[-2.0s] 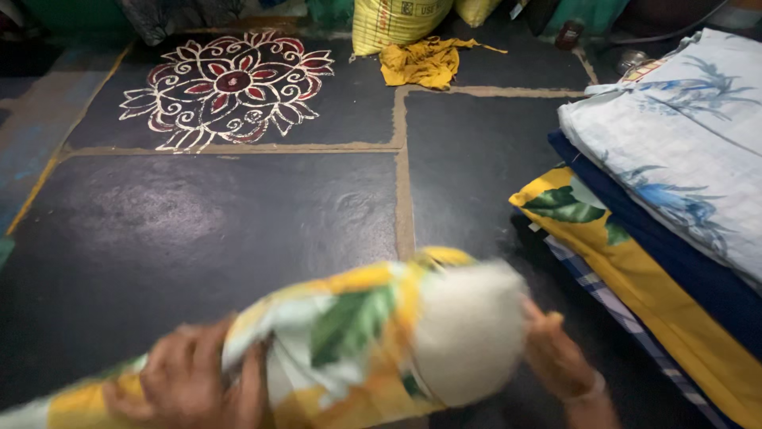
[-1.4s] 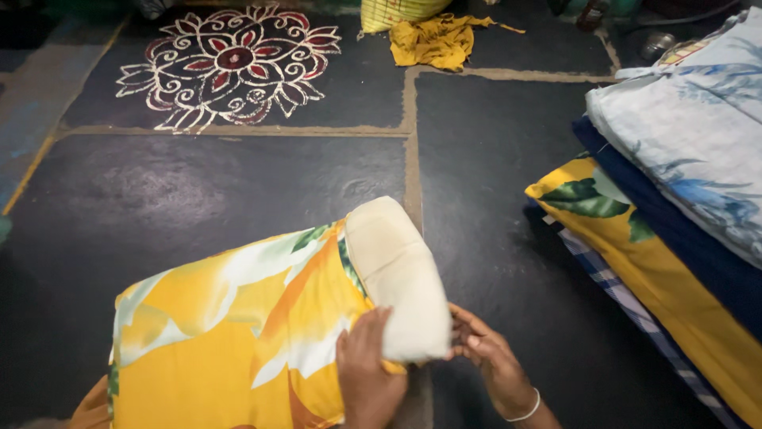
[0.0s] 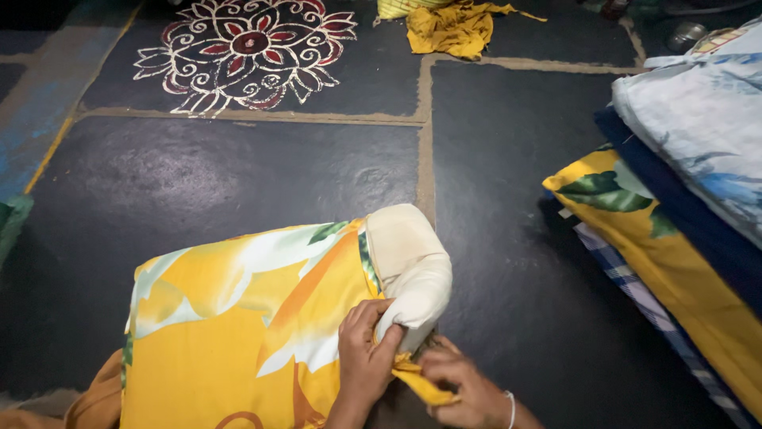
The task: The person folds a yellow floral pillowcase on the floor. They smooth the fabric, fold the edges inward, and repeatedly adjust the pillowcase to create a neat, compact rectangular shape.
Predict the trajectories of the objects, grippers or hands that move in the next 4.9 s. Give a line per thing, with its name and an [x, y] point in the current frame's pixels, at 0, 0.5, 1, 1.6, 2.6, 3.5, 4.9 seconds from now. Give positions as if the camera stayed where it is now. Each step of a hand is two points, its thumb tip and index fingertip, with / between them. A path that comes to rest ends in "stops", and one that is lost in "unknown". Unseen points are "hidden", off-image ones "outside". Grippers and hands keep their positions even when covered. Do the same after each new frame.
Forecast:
yellow floral pillowcase: [250, 334] [258, 336] [276, 343] [278, 344] [248, 336] [291, 335] [328, 352]
cream pillow insert: [410, 267] [422, 276] [435, 289] [440, 324] [417, 310] [452, 327] [458, 329]
left hand: [399, 326]/[394, 308] [424, 356]/[441, 339] [472, 395]/[459, 389] outside/[448, 423] [414, 359]/[419, 320] [456, 384]/[452, 338] [442, 325]/[443, 302]
right hand: [436, 408]/[431, 387] [458, 371]/[468, 364] [467, 348]/[482, 360] [485, 321]/[493, 297] [426, 356]/[422, 344] [479, 331]/[481, 313] [528, 297]/[527, 287]

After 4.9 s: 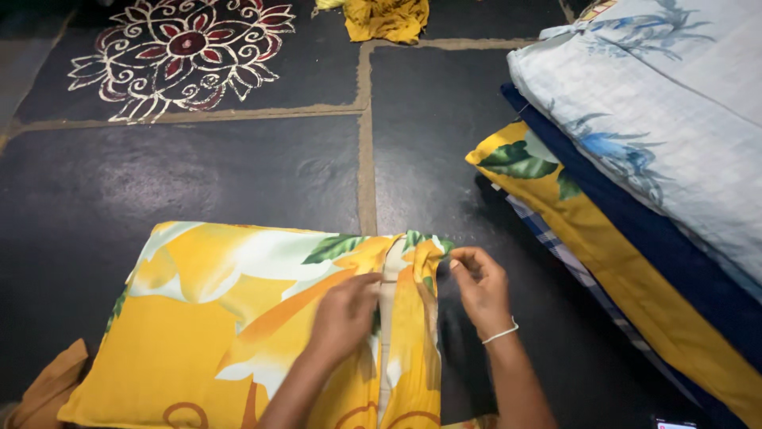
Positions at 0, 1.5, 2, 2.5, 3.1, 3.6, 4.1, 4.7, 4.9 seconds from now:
yellow floral pillowcase: [262, 331] [252, 306] [255, 293] [267, 309] [271, 305] [256, 303] [256, 303] [272, 300] [265, 301]
left hand: [373, 295]/[375, 275] [379, 176]/[374, 172] [386, 159]/[379, 152] [368, 322]/[351, 288] [407, 223]/[393, 197] [365, 187]/[353, 188] [376, 165]/[376, 154] [376, 310]/[350, 270] [374, 309]/[348, 270]
right hand: [449, 262]/[448, 253] [408, 326]/[408, 324] [402, 351]/[407, 325] [406, 329]/[406, 323] [408, 327]/[408, 322] [407, 326]/[407, 322] [408, 332]/[407, 324] [426, 270]/[432, 264] [417, 254]/[425, 240]

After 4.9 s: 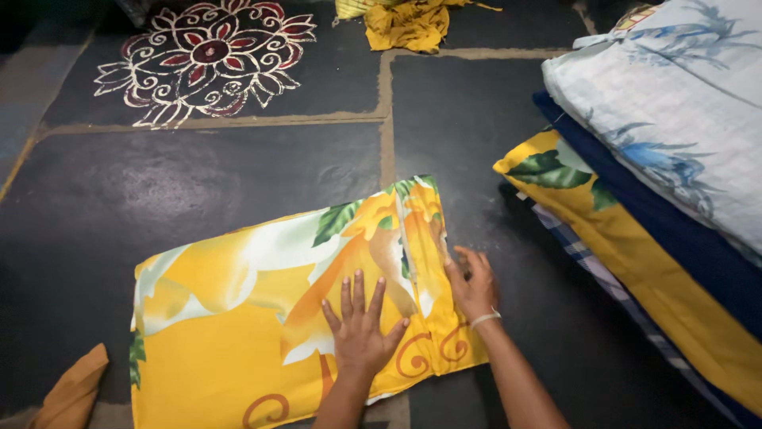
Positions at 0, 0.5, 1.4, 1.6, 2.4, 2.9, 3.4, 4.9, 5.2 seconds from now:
yellow floral pillowcase: [300, 307] [302, 310] [304, 304] [302, 309] [288, 312] [292, 317] [297, 310] [329, 309] [329, 308]
left hand: [407, 319]/[381, 279] [407, 318]/[382, 279] [407, 318]/[382, 278] [406, 320]/[381, 281] [457, 226]/[438, 219] [441, 247]/[443, 229] [453, 194]/[447, 192] [312, 328]/[283, 291] [208, 335]/[174, 322]
right hand: [448, 264]/[456, 251] [506, 245]/[503, 245] [516, 286]/[523, 277] [514, 296]/[531, 272] [437, 355]/[432, 331] [439, 356]/[435, 334] [439, 351]/[433, 329] [430, 315]/[443, 280] [437, 322]/[447, 291]

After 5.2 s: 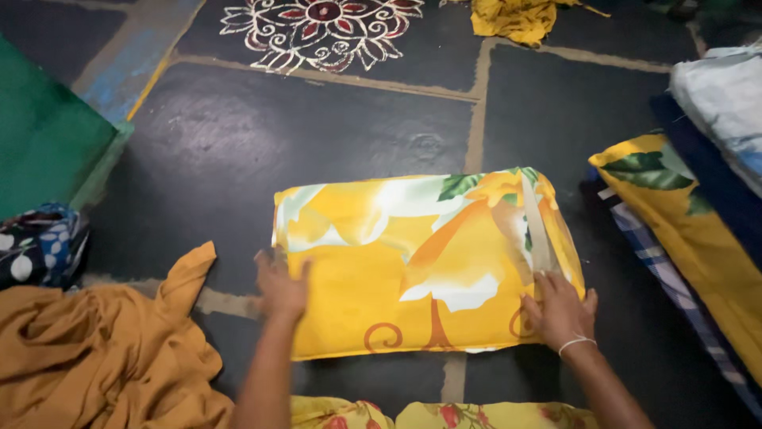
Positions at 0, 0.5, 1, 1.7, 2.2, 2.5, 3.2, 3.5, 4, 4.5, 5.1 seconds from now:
yellow floral pillowcase: [423, 262] [425, 264] [424, 250] [423, 244] [423, 240] [420, 239] [423, 243] [419, 237] [404, 233] [401, 231] [382, 199]
left hand: [313, 263]/[284, 245] [338, 241]/[307, 220] [307, 212]/[301, 208] [352, 232]/[343, 212] [395, 256]/[377, 221] [395, 253]/[377, 220] [393, 250]/[375, 215] [386, 244]/[369, 209] [354, 243]/[337, 211] [475, 319]/[455, 297] [411, 264]/[419, 269]
right hand: [523, 297]/[537, 271] [444, 261]/[459, 222] [553, 193]/[558, 192] [659, 251]/[663, 237] [420, 269]/[432, 233] [509, 258]/[539, 229] [506, 254]/[542, 226] [523, 267]/[547, 240] [536, 318]/[552, 280] [545, 302]/[548, 305] [533, 282]/[528, 283]

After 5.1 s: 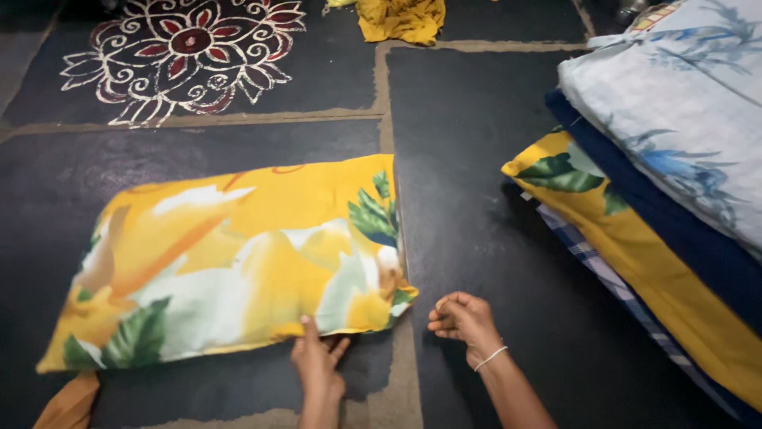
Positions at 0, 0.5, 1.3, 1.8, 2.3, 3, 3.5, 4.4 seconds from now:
yellow floral pillowcase: [244, 260] [234, 256] [234, 260] [238, 261] [242, 267] [245, 275] [248, 284] [254, 284]
left hand: [308, 317]/[324, 318] [302, 329]/[314, 322] [401, 342]/[388, 335] [398, 342]/[394, 339] [408, 337]/[392, 347] [415, 364]/[401, 373] [422, 371]/[409, 376] [406, 375]/[398, 361]
right hand: [442, 304]/[438, 307] [398, 312]/[390, 289] [406, 333]/[399, 325] [415, 297]/[413, 300] [393, 303]/[391, 320] [410, 285]/[397, 294] [406, 288]/[415, 308] [422, 276]/[419, 289]

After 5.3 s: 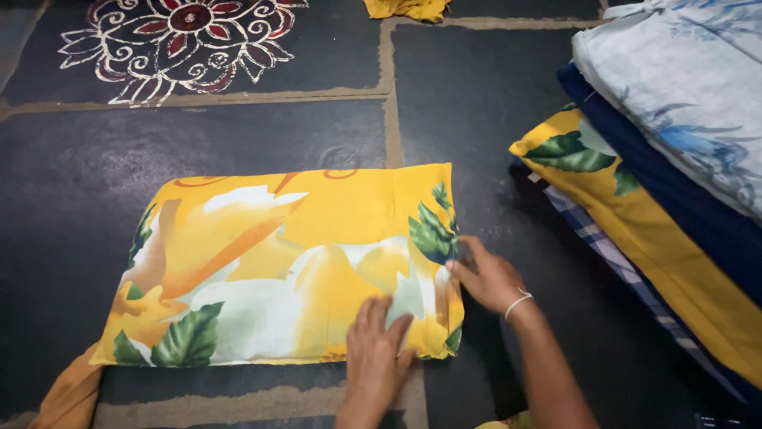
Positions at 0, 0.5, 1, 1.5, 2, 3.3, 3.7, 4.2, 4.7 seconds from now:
yellow floral pillowcase: [292, 265] [271, 245] [270, 243] [269, 245] [277, 244] [268, 251] stops
left hand: [412, 357]/[410, 320] [353, 323]/[362, 274] [388, 328]/[398, 318] [397, 315]/[389, 310] [406, 319]/[399, 299] [384, 321]/[395, 318] [384, 324]/[395, 325] [374, 325]/[382, 323] [431, 353]/[436, 347]
right hand: [450, 267]/[461, 242] [447, 313]/[435, 263] [439, 318]/[438, 309] [447, 285]/[448, 282] [453, 274]/[451, 269] [431, 323]/[412, 317] [422, 320]/[408, 316] [429, 321]/[410, 315] [458, 260]/[456, 250]

